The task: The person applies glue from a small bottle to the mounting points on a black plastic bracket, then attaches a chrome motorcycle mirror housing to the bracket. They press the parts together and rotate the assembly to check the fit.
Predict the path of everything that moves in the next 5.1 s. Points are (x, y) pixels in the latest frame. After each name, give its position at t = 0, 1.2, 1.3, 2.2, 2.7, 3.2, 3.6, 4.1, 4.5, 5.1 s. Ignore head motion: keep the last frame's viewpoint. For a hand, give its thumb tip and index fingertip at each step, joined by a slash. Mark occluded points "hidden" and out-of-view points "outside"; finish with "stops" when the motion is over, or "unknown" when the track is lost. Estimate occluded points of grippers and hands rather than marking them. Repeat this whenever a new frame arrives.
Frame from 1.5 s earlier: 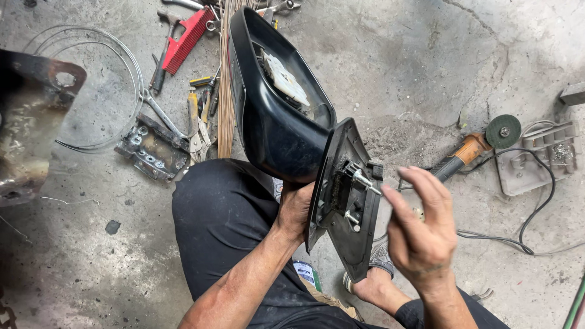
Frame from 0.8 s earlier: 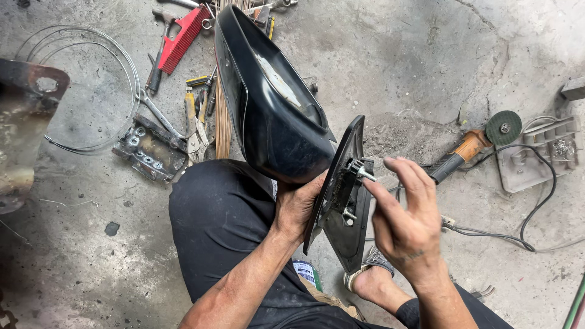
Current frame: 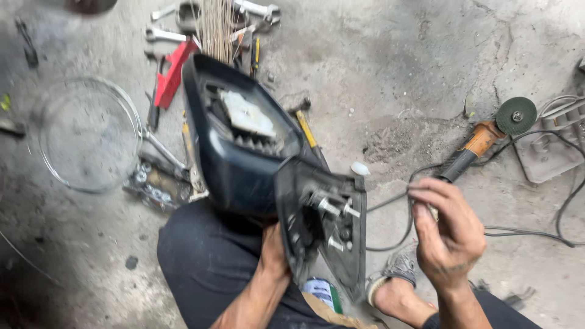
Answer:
black side mirror with mounting base: (256, 164) (231, 170) (239, 167) (280, 178) (268, 167) (277, 173) (281, 168) stops
black triangular backing plate: (343, 242) (328, 236) (331, 239) (345, 278) (338, 276) (348, 279) stops
small white glue bottle: (360, 169) (364, 172) (360, 171) (441, 248) (433, 274) (435, 266) (432, 271) (420, 273) (418, 273) (419, 278)
left hand: (291, 214)/(308, 218) (265, 220)/(277, 213) (271, 221)/(282, 212) (320, 217)/(327, 212) (326, 216)/(324, 215) (323, 220)/(326, 211) (325, 216)/(328, 207) (322, 216)/(324, 207) stops
right hand: (420, 200)/(419, 191) (355, 171)/(366, 154) (354, 169)/(361, 156) (442, 264)/(441, 242) (432, 288)/(440, 263) (437, 278)/(445, 263) (430, 288)/(433, 270) (422, 289)/(415, 271) (420, 292)/(413, 271) (424, 298)/(415, 277)

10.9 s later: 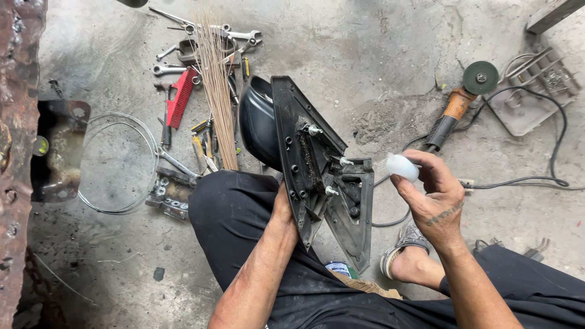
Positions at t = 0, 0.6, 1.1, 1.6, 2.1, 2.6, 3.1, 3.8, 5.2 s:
black side mirror with mounting base: (285, 142) (291, 153) (295, 148) (293, 154) (286, 155) (267, 161) (265, 166) (275, 150) (312, 144)
black triangular backing plate: (352, 212) (345, 227) (344, 230) (344, 227) (340, 227) (327, 223) (338, 223) (341, 213) (363, 229)
small white glue bottle: (402, 167) (414, 157) (414, 150) (410, 151) (404, 154) (373, 134) (339, 120) stops
left hand: (296, 173)/(309, 175) (290, 182)/(313, 178) (293, 181)/(316, 179) (296, 180)/(317, 180) (302, 181)/(321, 182) (289, 195)/(302, 193) (291, 209)/(303, 204) (295, 185)/(310, 182) (327, 176)/(339, 180)
right hand: (393, 178)/(404, 156) (407, 168)/(421, 151) (407, 160)/(422, 148) (403, 160)/(417, 151) (397, 162)/(412, 152) (365, 132)/(375, 124) (338, 123)/(342, 115) (387, 148)/(382, 155) (369, 177)/(373, 170)

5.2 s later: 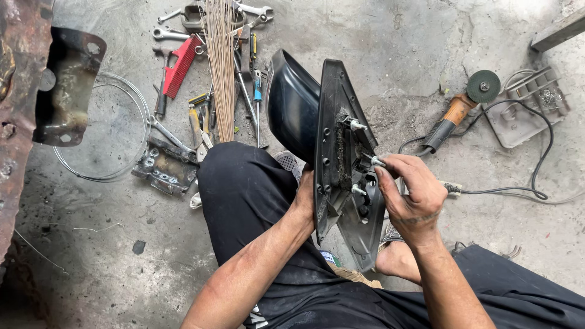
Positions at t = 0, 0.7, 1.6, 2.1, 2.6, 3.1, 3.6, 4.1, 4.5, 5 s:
black side mirror with mounting base: (320, 128) (320, 131) (316, 126) (319, 127) (295, 132) (299, 129) (317, 129) (311, 126) stops
black triangular backing plate: (361, 219) (363, 218) (365, 221) (363, 221) (359, 205) (354, 212) (351, 227) (378, 209) (385, 182) (381, 183)
left hand: (332, 163)/(342, 169) (327, 163)/(339, 174) (327, 162)/(340, 171) (327, 159)/(342, 173) (308, 162)/(329, 165) (305, 162)/(325, 166) (317, 163)/(336, 168) (313, 164)/(330, 167) (309, 163)/(332, 162) (313, 161)/(331, 175)
right hand: (380, 166)/(386, 160) (379, 164)/(385, 161) (365, 190)/(371, 185) (366, 187)/(369, 182) (419, 178)/(423, 160) (372, 194)/(365, 150) (377, 224)/(375, 178) (400, 211)/(391, 175) (400, 230)/(413, 176) (375, 209)/(389, 168)

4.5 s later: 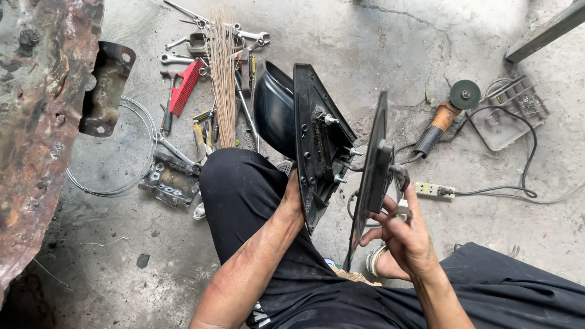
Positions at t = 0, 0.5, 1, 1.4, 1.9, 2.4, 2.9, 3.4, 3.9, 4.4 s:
black side mirror with mounting base: (302, 133) (304, 132) (309, 129) (303, 133) (310, 126) (309, 126) (302, 129) (307, 132) (295, 123) (301, 119)
black triangular backing plate: (373, 175) (370, 178) (376, 180) (362, 175) (394, 180) (414, 187) (401, 186) (410, 190) (378, 218) (373, 240)
left hand: (303, 164)/(326, 164) (307, 163)/(325, 177) (319, 157)/(332, 169) (304, 162)/(323, 178) (320, 158)/(335, 167) (325, 163)/(337, 162) (306, 175)/(330, 166) (310, 174)/(331, 162) (310, 170)/(327, 162) (324, 185)/(331, 175)
right hand: (389, 218)/(399, 170) (365, 202)/(377, 164) (386, 188)/(393, 172) (382, 185)/(390, 174) (403, 191)/(411, 183) (420, 195)/(420, 190) (413, 194)/(410, 188) (417, 199)/(414, 200) (394, 229)/(395, 193) (381, 255)/(396, 223)

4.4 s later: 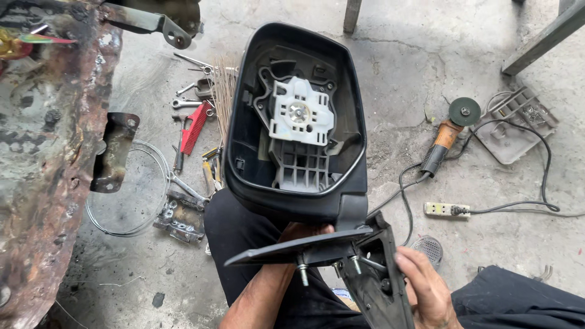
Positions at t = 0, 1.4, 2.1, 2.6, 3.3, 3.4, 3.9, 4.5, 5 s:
black side mirror with mounting base: (297, 155) (300, 167) (318, 163) (331, 155) (318, 158) (315, 154) (311, 152) (318, 159) (318, 160)
black triangular backing plate: (377, 274) (338, 298) (360, 290) (360, 239) (374, 251) (379, 248) (409, 241) (412, 238) (405, 240)
left hand: (324, 219)/(332, 207) (319, 226)/(326, 215) (328, 227)/(338, 217) (340, 204)/(347, 187) (337, 209)/(347, 201) (340, 206)/(345, 199) (331, 200)/(343, 200) (347, 190)/(351, 184) (346, 192)/(346, 187)
right hand: (388, 289)/(398, 255) (350, 266)/(346, 268) (369, 251)/(376, 257) (385, 230)/(380, 219) (354, 258)/(350, 236) (353, 258)/(346, 237) (407, 272)/(433, 216) (405, 270)/(432, 206) (401, 274)/(435, 207)

